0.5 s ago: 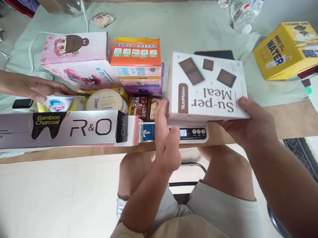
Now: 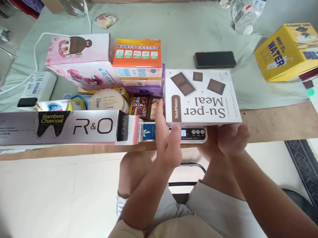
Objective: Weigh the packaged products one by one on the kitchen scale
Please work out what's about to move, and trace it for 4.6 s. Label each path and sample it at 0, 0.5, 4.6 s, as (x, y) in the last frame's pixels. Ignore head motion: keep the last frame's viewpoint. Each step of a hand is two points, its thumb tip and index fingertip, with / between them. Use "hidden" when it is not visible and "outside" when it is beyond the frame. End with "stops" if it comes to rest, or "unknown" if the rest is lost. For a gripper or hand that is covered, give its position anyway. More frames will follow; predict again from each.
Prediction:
white Super Meal box: (201, 97) (300, 119) (300, 119)
silver R&O charcoal toothpaste box: (64, 128) (64, 128) (178, 125)
left hand: (176, 122)/(169, 95) (181, 129)/(172, 95) unknown
right hand: (245, 119)/(218, 104) (241, 118)/(222, 108) (226, 139)/(254, 109)

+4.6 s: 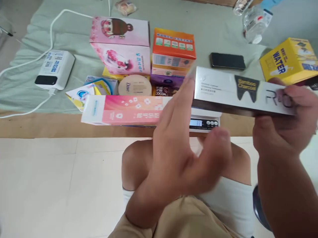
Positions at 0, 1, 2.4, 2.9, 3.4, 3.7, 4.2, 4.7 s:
silver R&O charcoal toothpaste box: (244, 93) (226, 95) (243, 79) (243, 88) (248, 89) stops
pink toothpaste box: (127, 110) (127, 110) (127, 110) (127, 110) (127, 110) (139, 110) (232, 92) (216, 96)
left hand: (225, 122)/(205, 79) (209, 107)/(210, 102) (240, 105)/(234, 101) (277, 100)/(273, 115) unknown
right hand: (254, 119)/(289, 89) (251, 114)/(244, 100) (241, 92)/(238, 72) (243, 96)/(244, 78) (184, 124)/(184, 96) (169, 121)/(171, 96) (234, 115)/(256, 90) (224, 112)/(238, 91)

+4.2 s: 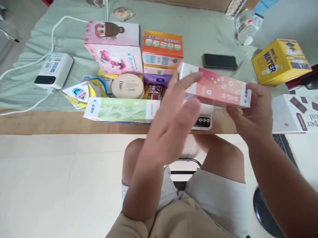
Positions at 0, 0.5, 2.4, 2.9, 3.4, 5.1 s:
pink toothpaste box: (215, 87) (205, 93) hidden (242, 102) stops
left hand: (201, 95)/(198, 76) (197, 78)/(197, 77) unknown
right hand: (222, 112)/(242, 87) (215, 109)/(228, 89) unknown

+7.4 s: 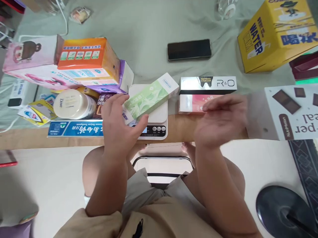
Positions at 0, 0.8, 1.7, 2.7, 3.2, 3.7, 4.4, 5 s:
green toothpaste box: (150, 99) (148, 97) (178, 73) (216, 99) (221, 99) (207, 103) stops
blue Yunnan Baiyao toothpaste box: (79, 129) (79, 129) (79, 129) (79, 129) (79, 129) (89, 132) (89, 135) (117, 135)
left hand: (145, 116)/(134, 98) (141, 113)/(132, 94) (176, 91)/(161, 67) (200, 109)/(202, 89) (147, 104)/(146, 78) (55, 132)/(62, 127) (48, 133)/(57, 124) (77, 145)/(75, 120)
right hand: (245, 102)/(219, 106) (279, 96)/(245, 98) (311, 106)/(269, 104) (276, 119)/(269, 104) (245, 137)/(232, 119) (107, 142)/(101, 135) (106, 143)/(99, 140) (133, 150)/(148, 151)

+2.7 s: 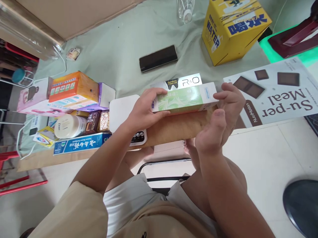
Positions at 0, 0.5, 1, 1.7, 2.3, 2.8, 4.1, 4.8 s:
blue Yunnan Baiyao toothpaste box: (82, 143) (82, 143) (83, 148) (84, 150) (101, 148) (93, 121) (106, 118) (106, 118)
left hand: (168, 112)/(166, 94) (92, 123)/(86, 105) (51, 153)/(60, 148) (49, 154)/(58, 146) (70, 160)/(67, 141) (83, 151)/(61, 141) (18, 162)/(40, 145) (19, 158)/(42, 145)
right hand: (214, 113)/(208, 100) (172, 137)/(168, 122) (92, 155)/(85, 150) (94, 156)/(87, 154) (110, 160)/(119, 159) unknown

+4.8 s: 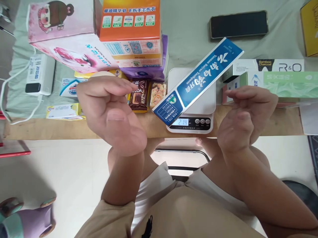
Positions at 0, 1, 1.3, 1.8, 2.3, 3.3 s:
blue Yunnan Baiyao toothpaste box: (198, 82) (201, 81) (203, 80) (245, 103) (294, 129) (276, 120)
left hand: (115, 114)/(126, 99) (180, 112)/(176, 88) (181, 111)/(173, 95) unknown
right hand: (235, 116)/(236, 97) (233, 119)/(229, 101) (242, 120)/(236, 103) unknown

